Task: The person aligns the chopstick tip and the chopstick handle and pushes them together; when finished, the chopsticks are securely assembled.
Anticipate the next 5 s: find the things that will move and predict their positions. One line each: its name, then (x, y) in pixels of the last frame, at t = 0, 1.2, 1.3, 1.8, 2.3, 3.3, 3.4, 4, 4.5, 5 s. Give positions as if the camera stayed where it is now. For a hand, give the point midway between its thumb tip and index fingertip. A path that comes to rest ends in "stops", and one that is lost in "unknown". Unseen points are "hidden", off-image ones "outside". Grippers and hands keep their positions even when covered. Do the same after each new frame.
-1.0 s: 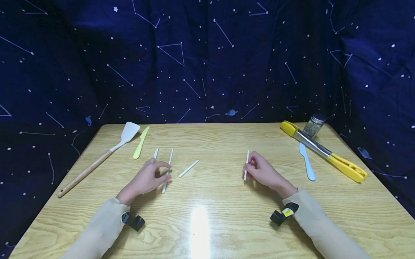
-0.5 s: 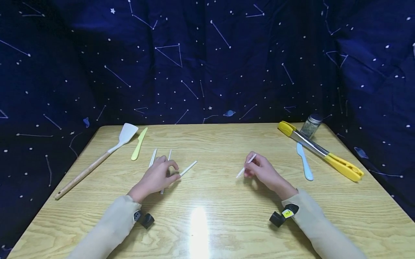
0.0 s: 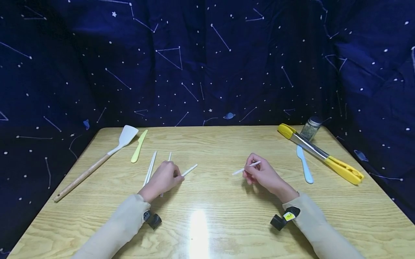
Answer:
white chopstick handle: (189, 171) (216, 172) (217, 172) (219, 173) (221, 175) (225, 179) (226, 180) (227, 191) (223, 209) (219, 209)
white chopstick tip: (247, 168) (248, 162) (248, 162) (250, 161) (248, 164) (249, 165) (250, 165) (241, 165) (231, 176) (226, 175)
left hand: (186, 179) (210, 178) (211, 179) (213, 180) (215, 181) (219, 186) (221, 187) (230, 192) (232, 195) (229, 196)
right hand: (250, 167) (251, 161) (251, 161) (253, 161) (252, 164) (251, 166) (252, 165) (244, 163) (234, 172) (228, 170)

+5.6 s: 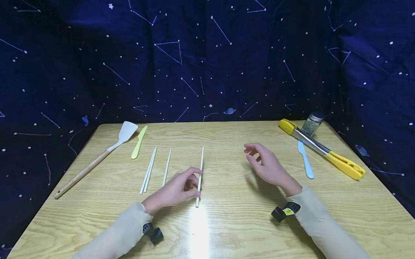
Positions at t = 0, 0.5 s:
white chopstick tip: (202, 162) (191, 167)
left hand: (206, 184) (197, 184)
right hand: (249, 150) (265, 148)

